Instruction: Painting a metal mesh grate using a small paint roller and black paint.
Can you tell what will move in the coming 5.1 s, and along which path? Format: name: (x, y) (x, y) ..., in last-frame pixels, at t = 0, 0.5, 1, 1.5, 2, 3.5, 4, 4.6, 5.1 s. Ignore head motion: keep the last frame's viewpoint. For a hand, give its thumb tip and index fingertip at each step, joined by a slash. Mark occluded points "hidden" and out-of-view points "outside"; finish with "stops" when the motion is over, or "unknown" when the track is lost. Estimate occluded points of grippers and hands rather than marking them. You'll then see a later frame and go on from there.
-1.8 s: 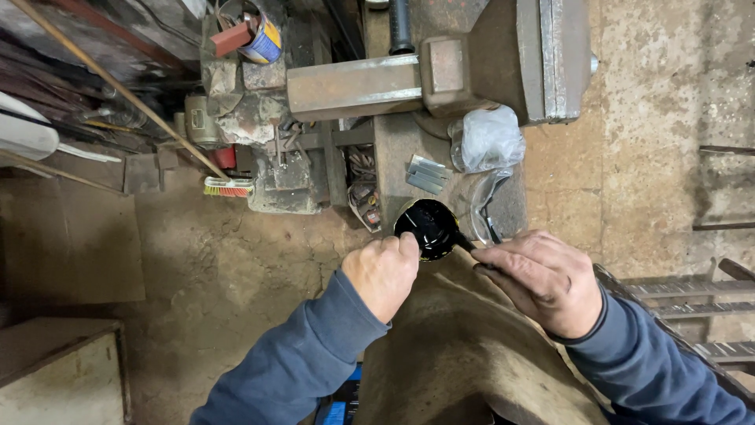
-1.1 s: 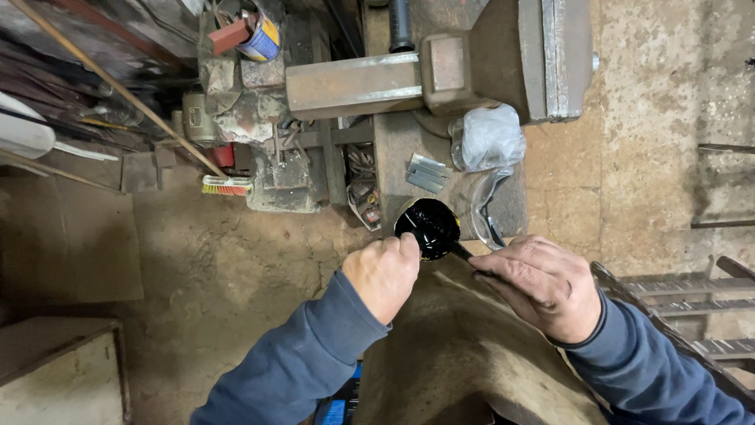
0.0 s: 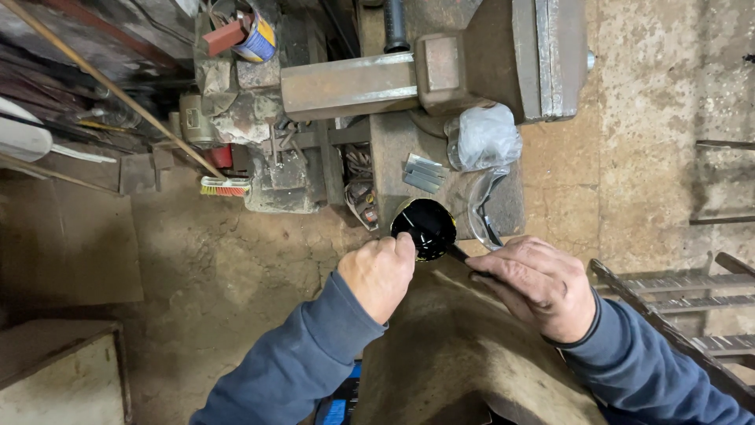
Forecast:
paint-covered stirring stick: (459, 254) (473, 248) (473, 241) (465, 251) (464, 248) (467, 244) (464, 248) (459, 247) (481, 257)
left hand: (396, 253)/(398, 242) (400, 257)/(395, 250) (404, 260)/(397, 248) (397, 255)/(396, 249) (395, 253)/(396, 248) (394, 258)/(396, 242) (394, 260)/(397, 243) (395, 254)/(397, 241) (401, 276)/(395, 256)
right hand: (488, 281)/(476, 259) (493, 273)/(488, 252) (494, 270)/(492, 250) (489, 277)/(482, 256) (489, 274)/(481, 253) (491, 271)/(483, 249) (489, 274)/(481, 254) (486, 274)/(474, 253) (507, 285)/(504, 269)

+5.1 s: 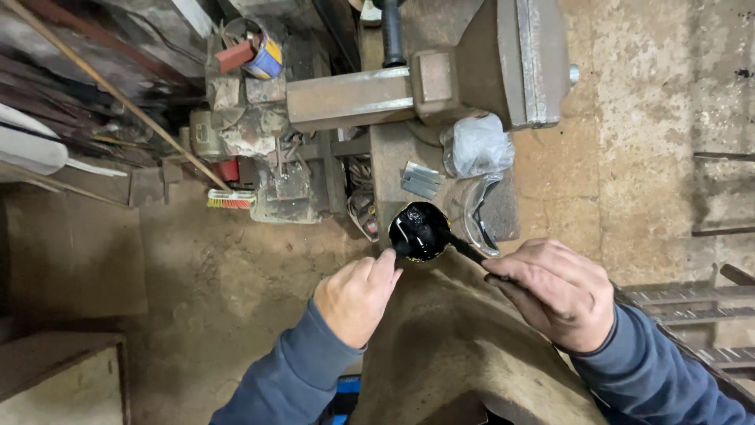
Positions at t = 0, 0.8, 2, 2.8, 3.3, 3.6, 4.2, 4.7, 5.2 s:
small paint roller with black handle: (405, 237) (399, 251) (368, 237) (396, 263) outside outside outside outside outside
paint-covered stirring stick: (471, 253) (489, 281) (419, 259) (486, 353) outside outside outside outside outside
left hand: (397, 275)/(391, 256) (390, 296)/(382, 276) (317, 261)/(332, 280) (353, 295)/(363, 273) outside outside outside outside outside
right hand: (497, 280)/(492, 263) (530, 302)/(534, 290) (424, 272)/(420, 256) (475, 359)/(486, 344) outside outside outside outside outside

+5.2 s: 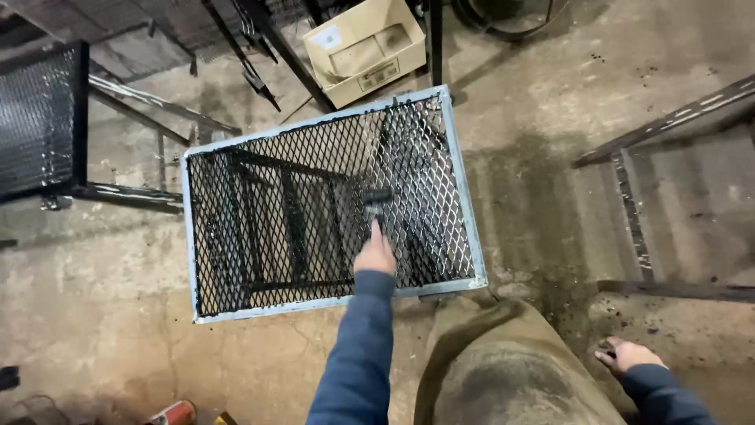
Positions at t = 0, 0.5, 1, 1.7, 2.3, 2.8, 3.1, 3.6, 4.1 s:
small paint roller with black handle: (376, 209) (381, 243) (375, 198) (365, 148) (373, 145) (381, 132) (386, 154) (390, 175) (402, 163)
paint-covered stirring stick: (606, 349) (619, 341) (625, 285) (643, 307) (635, 297) (636, 304) stops
left hand: (386, 239)/(373, 221) (390, 276)/(377, 258) (385, 233)/(372, 213) (368, 178)/(360, 162) (386, 170)/(373, 158) (388, 163)/(379, 147) (395, 185)/(382, 166) (391, 209)/(383, 188) (406, 194)/(394, 174)
right hand: (596, 354)/(608, 343) (606, 342)/(611, 332) (616, 290)/(623, 279) (630, 313)/(637, 304) (624, 305)/(634, 293) (624, 311)/(629, 304) (627, 320)/(630, 313) (621, 313)/(628, 305) (622, 317)/(625, 307)

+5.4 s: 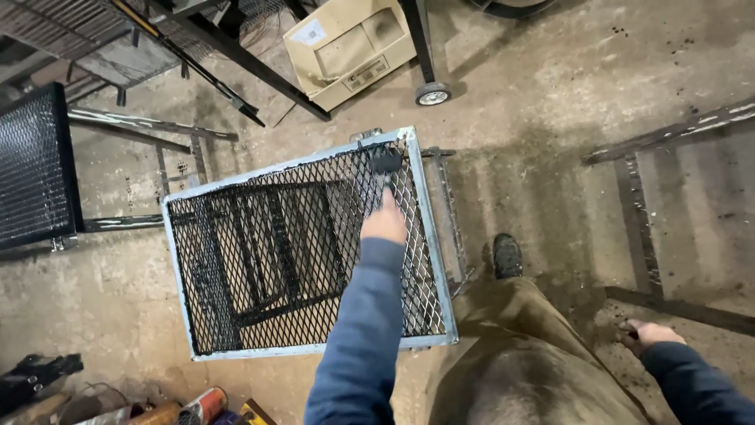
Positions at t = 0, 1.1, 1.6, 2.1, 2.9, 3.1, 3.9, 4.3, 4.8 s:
small paint roller with black handle: (386, 177) (396, 186) (408, 240) (410, 258) (384, 220) (380, 198) (372, 286) (352, 220) (358, 241)
paint-covered stirring stick: (631, 332) (626, 337) (625, 326) (626, 317) (629, 308) (638, 310) (624, 311) (631, 306) (619, 320)
left hand: (394, 210)/(382, 189) (412, 219)/(394, 198) (423, 280)/(407, 255) (425, 300)/(409, 276) (391, 260)/(379, 232) (379, 236)/(372, 212) (383, 331)/(367, 304) (363, 253)/(349, 235) (370, 277)/(355, 256)
right hand: (619, 339)/(626, 328) (616, 344)/(635, 342) (613, 332)/(622, 320) (614, 323)/(627, 306) (616, 318)/(622, 306) (625, 317)/(630, 305) (612, 318)/(618, 307) (618, 316)/(626, 304) (606, 330)/(617, 318)

